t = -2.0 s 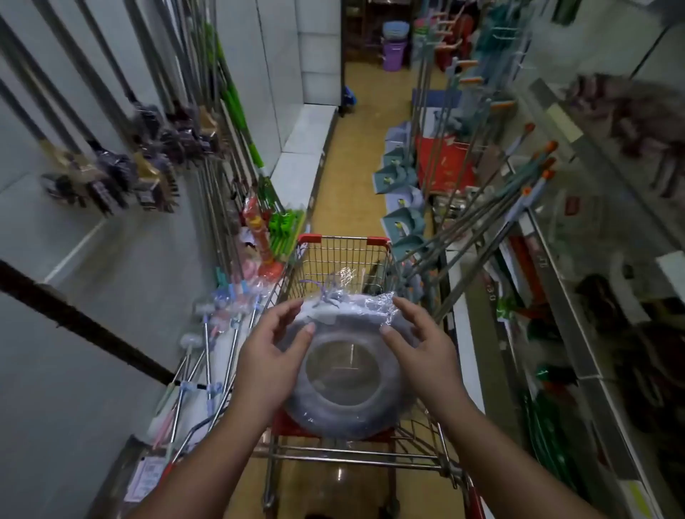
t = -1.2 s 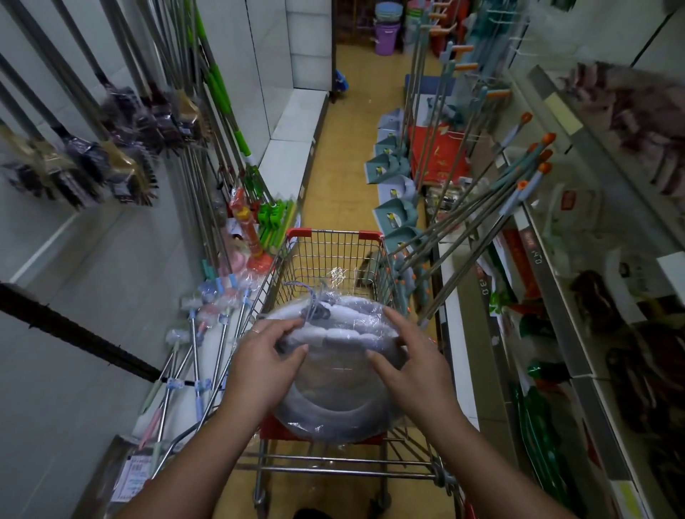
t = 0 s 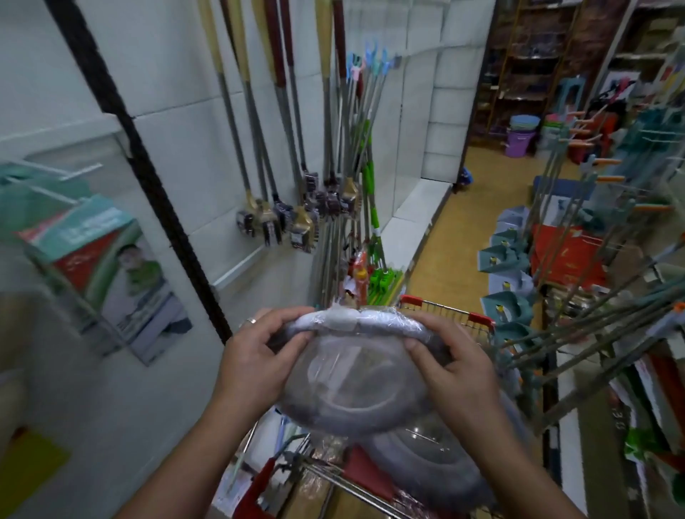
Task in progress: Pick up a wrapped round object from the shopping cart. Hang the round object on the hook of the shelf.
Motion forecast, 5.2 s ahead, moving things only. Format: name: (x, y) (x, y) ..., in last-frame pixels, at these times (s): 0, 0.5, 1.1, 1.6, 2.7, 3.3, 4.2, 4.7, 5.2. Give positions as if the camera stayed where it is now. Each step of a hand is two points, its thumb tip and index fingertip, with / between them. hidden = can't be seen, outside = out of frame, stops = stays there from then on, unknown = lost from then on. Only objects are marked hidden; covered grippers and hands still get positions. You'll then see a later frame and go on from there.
wrapped grey round seat cushion: (355, 371) (248, 379) (27, 480) outside outside outside outside outside outside
left hand: (309, 336)/(315, 315) (176, 347)/(176, 320) outside outside outside outside unknown
right hand: (407, 344)/(405, 317) (299, 332)/(293, 304) (91, 387)/(57, 361) outside outside outside outside outside outside

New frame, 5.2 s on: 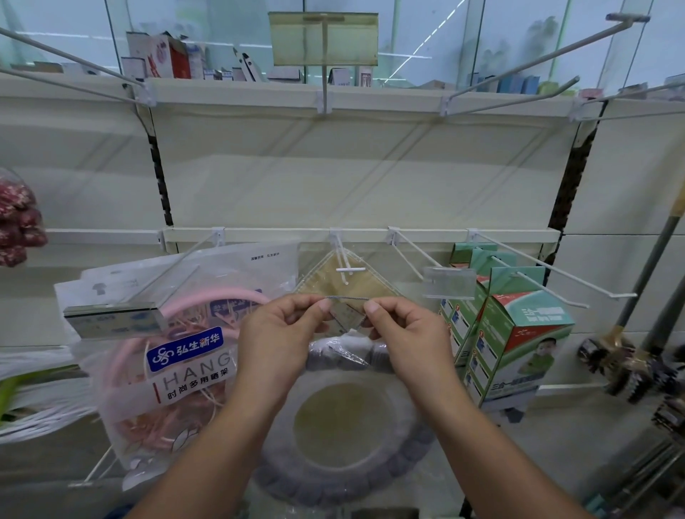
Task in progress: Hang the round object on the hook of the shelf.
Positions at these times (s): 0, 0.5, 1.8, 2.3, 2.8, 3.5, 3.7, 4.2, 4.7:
wrapped grey round seat cushion: (340, 422) (342, 404) (337, 348) (333, 353) stops
left hand: (326, 303)/(328, 301) (329, 287)/(331, 283) (329, 263)/(331, 262) (336, 270)/(337, 269) (332, 270)/(333, 265) (344, 305)/(343, 297) (340, 320)/(341, 308) (344, 352)/(342, 339) (393, 383)/(393, 370)
right hand: (372, 305)/(365, 312) (370, 290)/(363, 297) (354, 263)/(349, 268) (344, 275)/(340, 276) (342, 280)/(341, 269) (365, 313)/(361, 307) (367, 326)/(365, 317) (368, 360)/(367, 347) (425, 398)/(429, 386)

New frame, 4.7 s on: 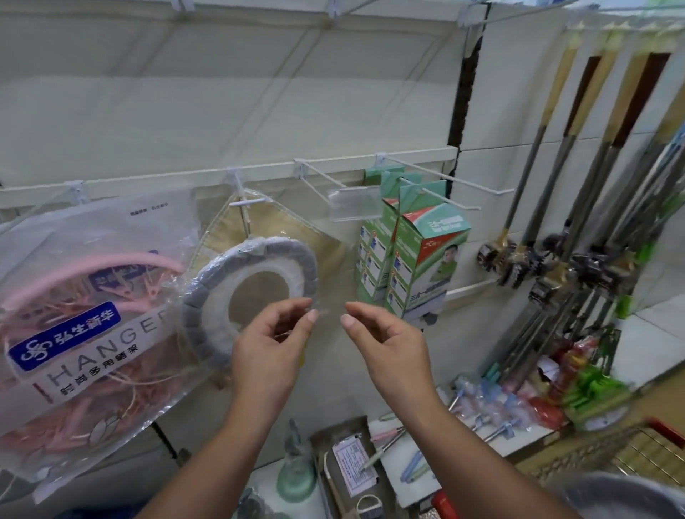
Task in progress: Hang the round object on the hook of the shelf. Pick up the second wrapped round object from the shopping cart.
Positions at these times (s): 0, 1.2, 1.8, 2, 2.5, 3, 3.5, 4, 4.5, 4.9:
wrapped grey round seat cushion: (621, 500) (621, 500) (621, 500) (621, 500) outside outside outside outside (666, 436) (522, 387)
left hand: (312, 313)/(310, 301) (622, 438)/(625, 425) outside outside outside outside outside outside (598, 378)/(617, 368) (492, 322)/(499, 309)
right hand: (345, 320)/(347, 308) (661, 465)/(666, 447) outside outside outside outside outside outside (626, 379)/(628, 375) (521, 321)/(524, 315)

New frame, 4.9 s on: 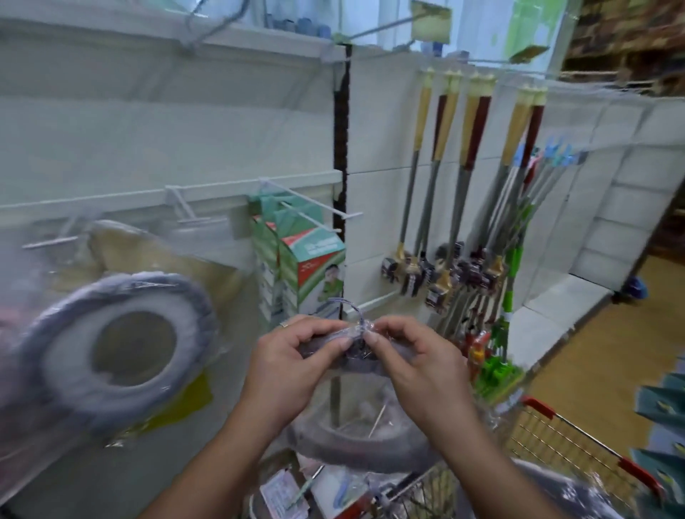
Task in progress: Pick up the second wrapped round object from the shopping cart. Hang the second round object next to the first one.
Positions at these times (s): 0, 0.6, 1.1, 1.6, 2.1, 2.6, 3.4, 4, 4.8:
wrapped grey round seat cushion: (362, 405) (209, 435) (135, 465) (120, 466) (110, 459) (123, 450) (128, 442) (135, 438) (126, 398)
left hand: (345, 342)/(349, 329) (164, 367)/(162, 347) (76, 388)/(69, 368) (55, 394)/(54, 373) (48, 387)/(44, 368) (50, 376)/(42, 360) (56, 317)/(54, 307) (36, 317)/(43, 315) (50, 273)/(54, 272)
right hand: (370, 338)/(371, 333) (197, 355)/(197, 352) (115, 373)/(116, 363) (59, 349)/(69, 352) (66, 327)/(60, 341) (92, 308)/(89, 323) (90, 311)/(76, 317) (101, 303)/(91, 315) (105, 267)/(96, 277)

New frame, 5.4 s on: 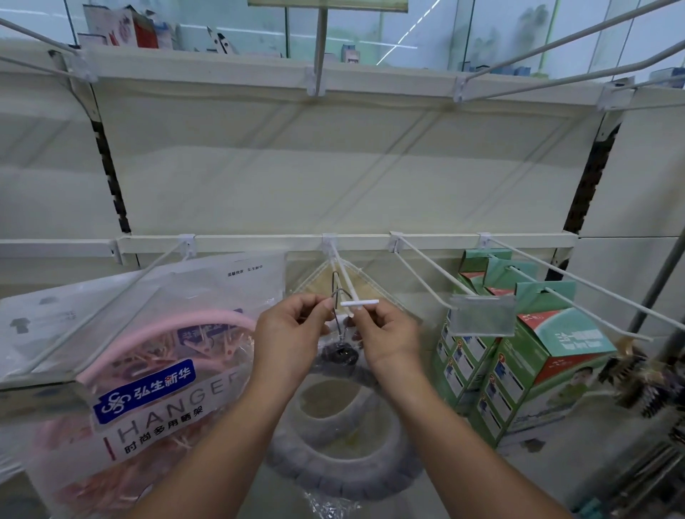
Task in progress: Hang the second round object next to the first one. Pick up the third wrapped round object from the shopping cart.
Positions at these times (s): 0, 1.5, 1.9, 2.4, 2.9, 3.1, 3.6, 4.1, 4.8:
wrapped grey round seat cushion: (342, 425) (331, 403) (324, 409) stops
left hand: (326, 301)/(332, 305) (330, 311)/(329, 302) (329, 332)/(331, 328) (349, 374)/(345, 363) (402, 440)/(398, 425) (449, 470)/(448, 457) outside outside outside
right hand: (352, 306)/(347, 314) (343, 315)/(341, 307) (350, 338)/(349, 329) (370, 380)/(368, 367) (422, 453)/(425, 436) (466, 485)/(470, 464) outside outside outside

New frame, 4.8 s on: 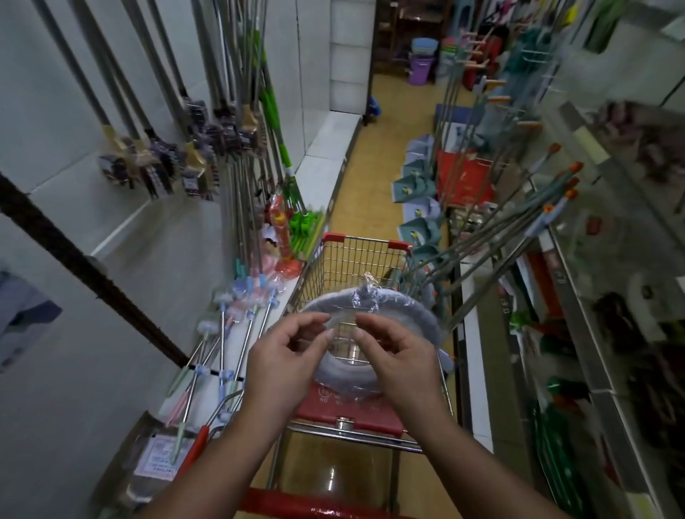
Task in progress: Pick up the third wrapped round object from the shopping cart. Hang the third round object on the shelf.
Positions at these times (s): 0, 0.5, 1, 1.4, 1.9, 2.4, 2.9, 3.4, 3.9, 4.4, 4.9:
wrapped grey round seat cushion: (364, 340) (364, 340) (363, 334) (361, 340) (351, 335) (311, 303) (226, 314) (66, 398) outside outside outside
left hand: (331, 336)/(329, 318) (351, 319)/(349, 304) (340, 299)/(333, 281) (336, 310)/(331, 299) (323, 306)/(322, 298) (261, 264)/(256, 257) (131, 272)/(120, 257) outside outside unknown
right hand: (358, 337)/(358, 317) (393, 323)/(395, 308) (406, 305)/(415, 287) (407, 311)/(414, 296) (403, 302)/(403, 290) (369, 251)/(370, 232) (288, 236)/(288, 211) (110, 283)/(101, 254) outside outside unknown

